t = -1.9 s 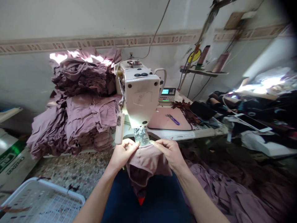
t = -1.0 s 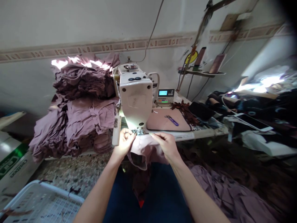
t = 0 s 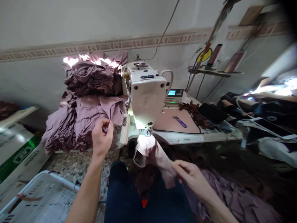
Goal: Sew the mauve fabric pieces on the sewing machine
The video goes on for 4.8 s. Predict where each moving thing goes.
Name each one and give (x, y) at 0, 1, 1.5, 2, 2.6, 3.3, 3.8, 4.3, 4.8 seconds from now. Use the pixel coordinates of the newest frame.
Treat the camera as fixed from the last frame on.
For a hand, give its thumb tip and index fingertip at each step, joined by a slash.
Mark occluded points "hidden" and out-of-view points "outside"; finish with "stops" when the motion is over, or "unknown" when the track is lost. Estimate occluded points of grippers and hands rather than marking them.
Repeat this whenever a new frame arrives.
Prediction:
mauve fabric piece: (113, 113) (153, 186) (150, 177) (152, 163) (153, 155) (139, 157) (141, 162) (153, 199) (151, 174)
left hand: (111, 124)/(110, 126) (148, 179)/(144, 181) (145, 164)/(147, 161) (141, 147)/(143, 154) (143, 135)/(138, 136) (130, 143)/(128, 145) (135, 149)/(132, 155) (154, 186)/(148, 192) (145, 160)/(149, 163)
right hand: (172, 163)/(173, 172) (150, 180)/(152, 182) (157, 163)/(160, 170) (159, 148)/(160, 154) (159, 136)/(159, 140) (160, 148)/(160, 154) (146, 157)/(148, 166) (154, 191)/(157, 197) (155, 160)/(157, 169)

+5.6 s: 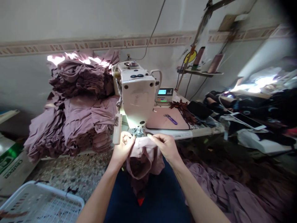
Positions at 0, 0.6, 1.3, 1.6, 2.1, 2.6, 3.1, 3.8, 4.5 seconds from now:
mauve fabric piece: (145, 155) (142, 155) (149, 162) (182, 169) (190, 177) hidden hidden hidden hidden
mauve fabric piece: hidden hidden (103, 112) (102, 123) (126, 197) (144, 177) (143, 163) (141, 151) (135, 152)
left hand: (136, 137)/(131, 139) (119, 135)/(121, 135) (108, 122)/(110, 123) (111, 141)/(113, 139) (136, 178)/(137, 179) (140, 163)/(142, 158) (136, 149)/(138, 156) (137, 133)/(131, 136) (126, 138)/(122, 144)
right hand: (150, 136)/(151, 143) (159, 151)/(163, 162) (162, 160)/(165, 168) (190, 151)/(193, 152) (135, 188)/(138, 184) (147, 162)/(151, 169) (149, 146)/(150, 153) (150, 132)/(150, 139) (154, 147)/(150, 155)

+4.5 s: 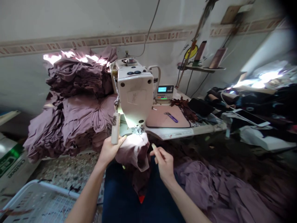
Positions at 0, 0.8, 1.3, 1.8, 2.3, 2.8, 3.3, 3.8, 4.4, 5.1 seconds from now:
mauve fabric piece: (135, 151) (146, 184) (149, 177) (144, 162) (143, 153) (142, 152) (153, 157) (199, 180) (194, 188) hidden
mauve fabric piece: hidden hidden hidden hidden hidden hidden hidden (82, 116) (140, 181) (146, 173)
left hand: (125, 137)/(122, 143) (144, 176)/(144, 168) (141, 164)/(142, 159) (136, 148)/(139, 153) (136, 136)/(130, 140) (133, 132)/(129, 138) (80, 134)/(79, 132) (83, 133)/(81, 135) (138, 175)/(138, 172) (137, 162)/(141, 163)
right hand: (154, 146)/(150, 154) (146, 183)/(153, 190) (151, 163)/(152, 168) (150, 145)/(149, 150) (148, 135)/(149, 141) (151, 140)/(153, 150) (167, 149)/(166, 158) (200, 149)/(203, 151) (135, 179)/(144, 186) (148, 161)/(148, 167)

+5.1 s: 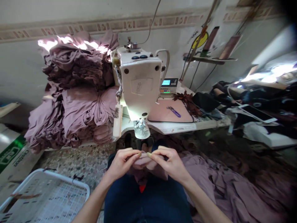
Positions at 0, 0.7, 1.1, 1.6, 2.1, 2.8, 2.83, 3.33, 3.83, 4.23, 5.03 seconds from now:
mauve fabric piece: (148, 166) (143, 149) (146, 144) (138, 146) (136, 149) (147, 174) (147, 173) (146, 157) (144, 153) (145, 142) (152, 150)
left hand: (138, 155)/(142, 156) (137, 132)/(132, 138) (139, 125)/(133, 128) (127, 132)/(123, 135) (128, 137)/(128, 141) (143, 162)/(141, 165) (142, 160)/(141, 161) (137, 144)/(139, 149) (138, 133)/(132, 139) (138, 126)/(132, 128) unknown
right hand: (150, 154)/(150, 160) (150, 132)/(151, 137) (151, 125)/(152, 132) (157, 138)/(155, 143) (141, 146)/(143, 155) (151, 161)/(153, 167) (151, 159)/(153, 166) (150, 142)/(150, 149) (149, 132)/(151, 139) (150, 125)/(153, 133) (165, 148)/(167, 158)

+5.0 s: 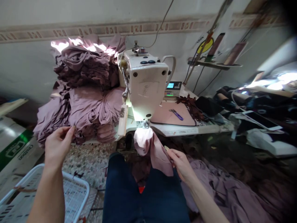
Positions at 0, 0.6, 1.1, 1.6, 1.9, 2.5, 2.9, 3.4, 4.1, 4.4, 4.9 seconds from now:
mauve fabric piece: (154, 151) (191, 177) (193, 179) hidden hidden hidden hidden hidden hidden hidden hidden
mauve fabric piece: hidden (87, 118) (138, 174) (149, 170) (147, 165) (146, 154) (149, 144) (144, 147) (141, 154) (153, 175) (152, 168)
right hand: (167, 150)/(169, 160) (185, 153)/(188, 158) (136, 171)/(139, 175) (151, 158)/(153, 165) (153, 152)/(153, 159) (152, 135)/(152, 143) (154, 127)/(155, 136) (158, 133)/(156, 135) (149, 146)/(150, 151) (149, 176)/(155, 181) (154, 155)/(157, 162)

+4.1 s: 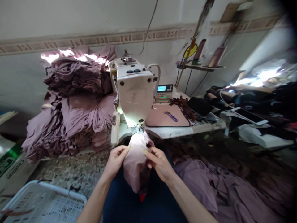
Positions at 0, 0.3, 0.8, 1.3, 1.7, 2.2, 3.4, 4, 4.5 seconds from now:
mauve fabric piece: (137, 161) (150, 182) (149, 175) (144, 164) (143, 157) (145, 151) (189, 175) (194, 186) hidden
mauve fabric piece: hidden hidden hidden hidden hidden hidden (77, 114) (131, 188) (148, 183)
left hand: (130, 148)/(131, 153) (144, 173)/(144, 170) (141, 163)/(143, 159) (135, 147)/(137, 155) (136, 139)/(131, 144) (137, 131)/(130, 133) (71, 130)/(68, 131) (133, 165)/(133, 165) (141, 177)/(139, 184)
right hand: (144, 152)/(147, 157) (147, 184)/(153, 188) (151, 161)/(154, 168) (150, 146)/(151, 152) (150, 137)/(151, 143) (151, 131)/(151, 135) (190, 146)/(194, 150) (129, 191)/(133, 189) (143, 180)/(144, 183)

